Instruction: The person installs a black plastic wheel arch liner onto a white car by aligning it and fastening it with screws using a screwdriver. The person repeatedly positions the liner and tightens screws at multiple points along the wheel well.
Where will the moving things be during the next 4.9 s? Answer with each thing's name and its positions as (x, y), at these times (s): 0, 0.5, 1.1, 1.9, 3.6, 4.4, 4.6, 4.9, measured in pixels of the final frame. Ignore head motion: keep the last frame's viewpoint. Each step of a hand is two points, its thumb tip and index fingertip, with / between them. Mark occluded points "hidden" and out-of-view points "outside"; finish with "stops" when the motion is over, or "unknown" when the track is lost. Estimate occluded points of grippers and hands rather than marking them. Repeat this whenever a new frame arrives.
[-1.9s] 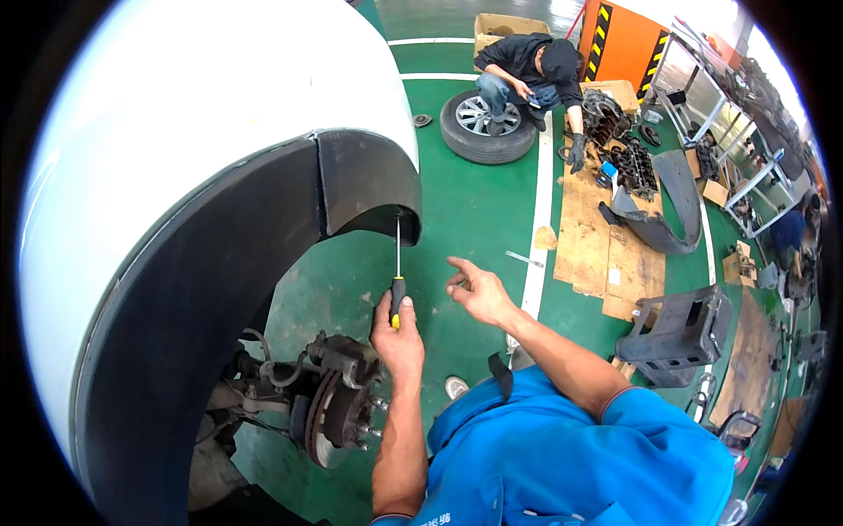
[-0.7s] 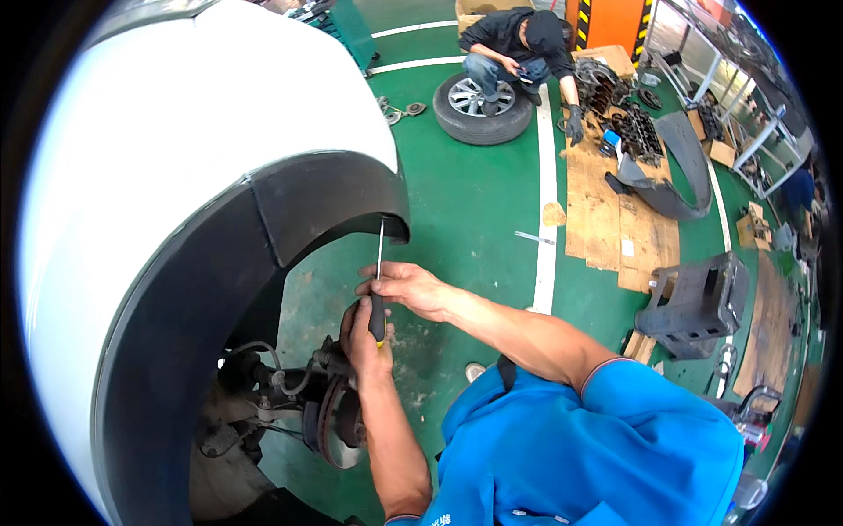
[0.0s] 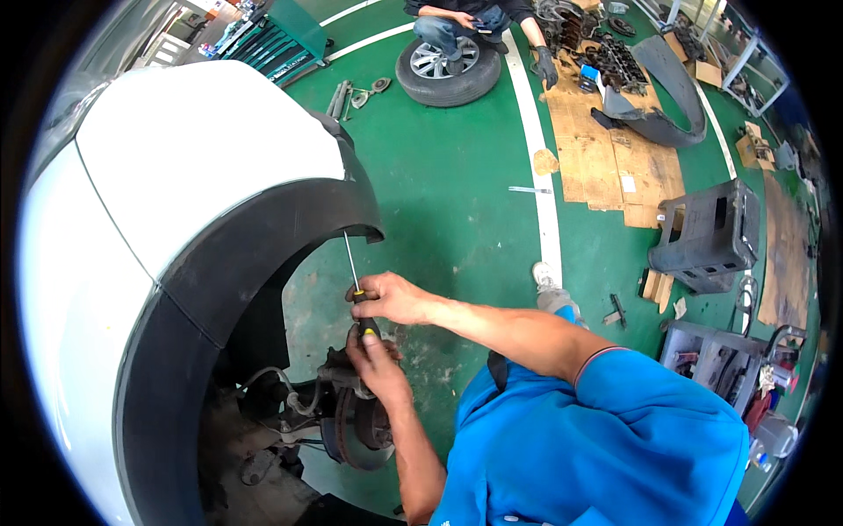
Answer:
black and yellow screwdriver: (360, 297) (360, 297) (354, 299) (353, 303) (336, 311) (336, 301) (333, 296) (326, 300)
left hand: (361, 337)/(363, 325) (360, 334)/(368, 323) (358, 335)/(363, 325) (348, 335)/(363, 325) (341, 343)/(329, 335) (352, 333)/(331, 318) (350, 326)/(336, 312) (343, 323)/(334, 311)
right hand: (353, 314)/(350, 297) (358, 312)/(359, 297) (353, 314)/(362, 301) (351, 312)/(342, 296) (343, 318)/(335, 300) (339, 304)/(331, 291) (337, 298)/(337, 282) (353, 268)/(370, 229)

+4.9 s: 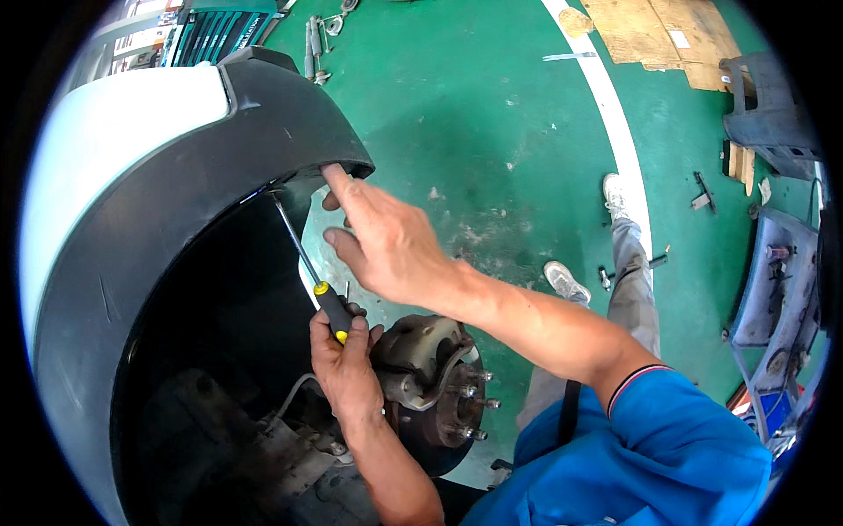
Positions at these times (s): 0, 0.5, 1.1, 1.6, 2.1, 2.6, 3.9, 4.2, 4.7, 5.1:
black and yellow screwdriver: (324, 292) (314, 303) (309, 309) (305, 310) (307, 317) (307, 315) (304, 318) (313, 323) (317, 342) (335, 328)
left hand: (358, 318)/(342, 303) (347, 325)/(327, 307) (345, 327)/(327, 309) (342, 322)/(323, 305) (345, 324)/(327, 307) (348, 325)/(330, 305) (342, 327)/(328, 314) (349, 340)/(338, 317) (297, 367)/(339, 337) (337, 354)/(342, 325)
right hand: (337, 238)/(335, 168) (324, 229)/(317, 174) (314, 232)/(314, 178) (300, 243)/(304, 167) (294, 243)/(288, 179) (297, 235)/(285, 170) (304, 240)/(280, 188) (303, 229)/(283, 189) (307, 233)/(285, 189) (311, 239)/(288, 191)

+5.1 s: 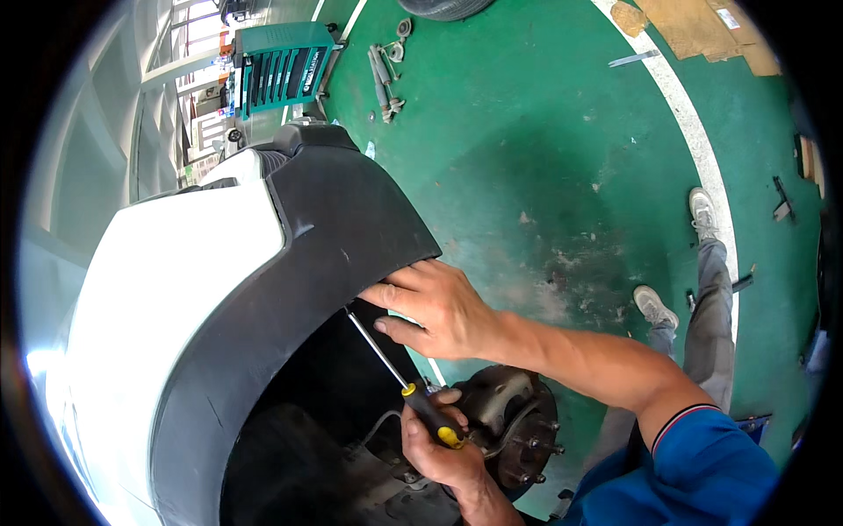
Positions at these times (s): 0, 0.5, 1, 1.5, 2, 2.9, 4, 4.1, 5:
black and yellow screwdriver: (411, 392) (410, 391) (410, 394) (415, 387) (421, 382) (424, 376) (419, 371) (418, 372) (427, 372)
left hand: (410, 416)/(418, 387) (391, 410)/(416, 376) (403, 427)/(396, 384) (417, 399)/(398, 371) (407, 411)/(417, 366) (429, 400)/(412, 371) (431, 392)/(410, 370) (425, 397)/(409, 369) (421, 398)/(432, 366)
right hand: (386, 324)/(359, 289) (388, 323)/(361, 286) (389, 319)/(371, 283) (390, 320)/(371, 282) (390, 317)/(367, 276) (396, 307)/(375, 265) (400, 306)/(377, 259) (401, 307)/(377, 257) (518, 256)/(509, 227)

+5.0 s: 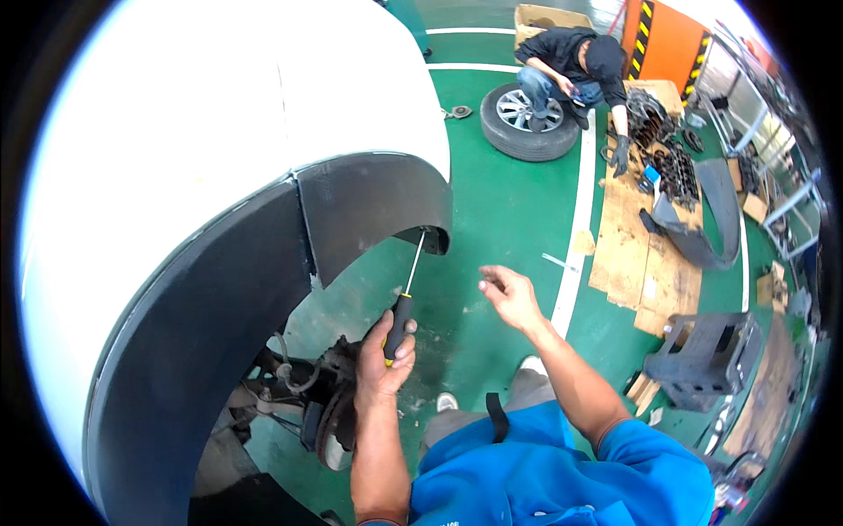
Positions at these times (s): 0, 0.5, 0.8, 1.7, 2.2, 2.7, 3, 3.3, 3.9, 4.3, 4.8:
left hand: (388, 314)/(404, 301) (390, 314)/(409, 304) (413, 309)/(398, 292) (396, 303)/(408, 297) (403, 304)/(408, 297) (402, 300)/(419, 298) (391, 296)/(408, 298) (395, 302)/(413, 302) (390, 300)/(411, 302) stops
right hand: (485, 283)/(485, 270) (462, 244)/(467, 240) (463, 237)/(469, 231) (457, 220)/(462, 214) (454, 220)/(461, 215) (454, 214)/(461, 212) (471, 206)/(474, 202) (474, 201)/(474, 199) (476, 197)/(479, 196) (473, 179)/(476, 189) (458, 186)/(466, 191)

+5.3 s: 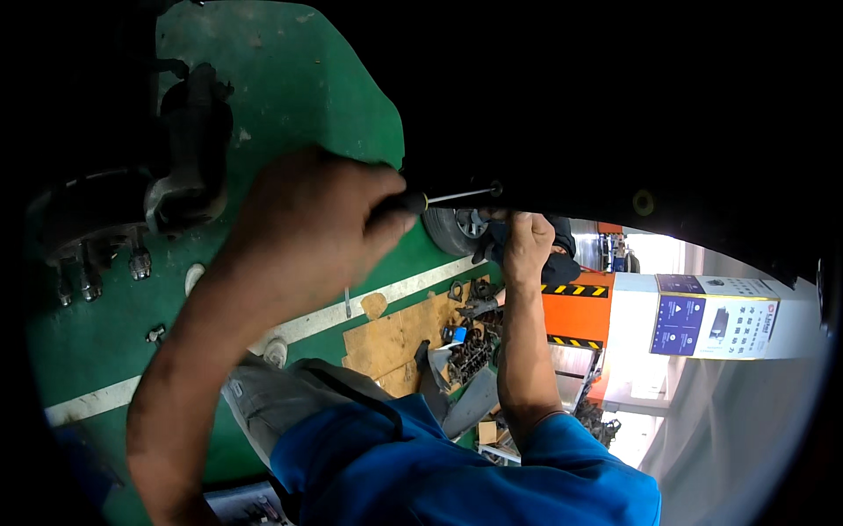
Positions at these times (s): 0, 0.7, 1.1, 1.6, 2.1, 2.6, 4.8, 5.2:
black and yellow screwdriver: (416, 203) (412, 197) (406, 189) (404, 188) (406, 194) (407, 194) (315, 331) (285, 341)
left hand: (401, 223)/(386, 197) (396, 206)/(378, 172) (397, 210)/(384, 176) (390, 210)/(372, 180) (395, 215)/(376, 174) (385, 216)/(378, 178) (313, 346)/(305, 339) (289, 357)/(276, 346)
right hand: (520, 205)/(494, 212) (517, 202)/(492, 208) (511, 200)/(490, 205) (513, 200)/(487, 203) (508, 200)/(487, 203) (506, 200)/(485, 204) (541, 213)/(540, 217) (512, 211)/(509, 211)

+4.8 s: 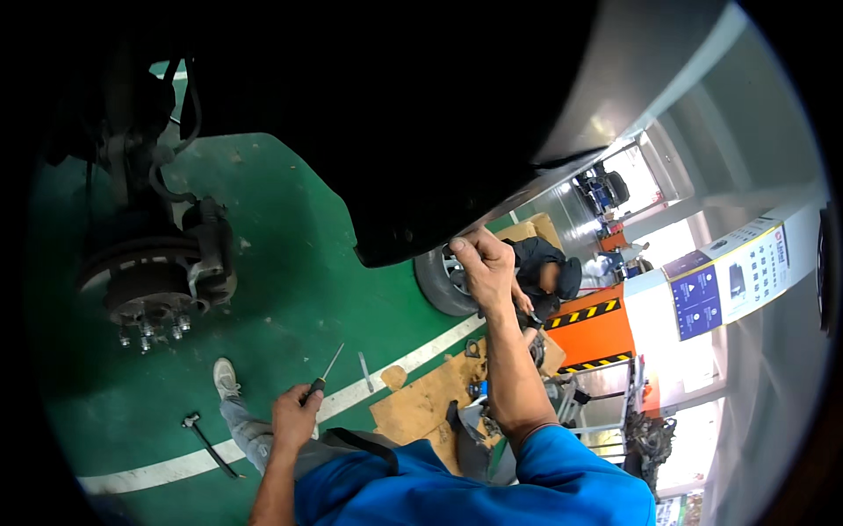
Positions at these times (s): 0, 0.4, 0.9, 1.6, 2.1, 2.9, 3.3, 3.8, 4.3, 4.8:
black and yellow screwdriver: (319, 383) (296, 393) (314, 390) (305, 391) (339, 375) (377, 451) (372, 458) (369, 447) hidden hidden
left hand: (318, 394)/(312, 391) (300, 405)/(290, 400) (316, 402)/(308, 399) (309, 401)/(298, 396) (347, 406)/(330, 378) (208, 518)/(199, 513) (237, 436)/(227, 433) (198, 469)/(195, 468) (226, 467)/(226, 462) (221, 427)/(219, 430)
right hand: (450, 242)/(454, 246) (433, 249)/(436, 250) (434, 247)/(436, 250) (427, 254)/(430, 254) (334, 385)/(322, 389) (377, 442)/(375, 454) (377, 450)/(370, 460) (368, 447)/(365, 453) (353, 428)/(348, 432) (376, 389)/(373, 395)

